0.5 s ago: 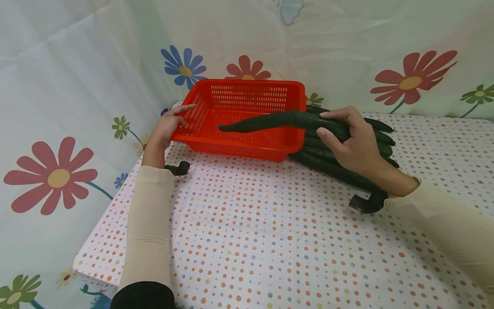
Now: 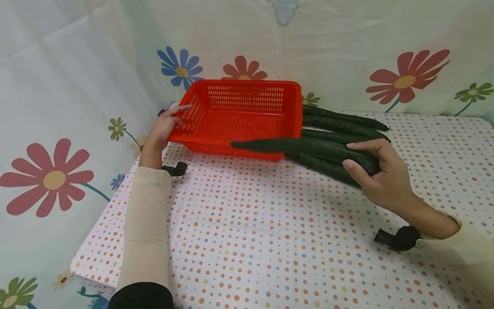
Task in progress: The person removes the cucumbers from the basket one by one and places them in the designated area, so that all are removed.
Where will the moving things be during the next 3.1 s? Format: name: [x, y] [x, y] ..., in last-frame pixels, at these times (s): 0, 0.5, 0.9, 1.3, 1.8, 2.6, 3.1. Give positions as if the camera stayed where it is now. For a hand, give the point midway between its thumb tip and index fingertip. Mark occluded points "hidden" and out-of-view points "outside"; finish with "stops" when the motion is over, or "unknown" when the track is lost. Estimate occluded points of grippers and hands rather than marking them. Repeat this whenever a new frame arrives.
long dark green cucumber: [309, 147] [331, 167] [341, 165] [334, 180] [335, 179] [336, 178] [340, 180]
right hand: [360, 156] [375, 171] [383, 168] [380, 191] [383, 185] [390, 188] [377, 234]

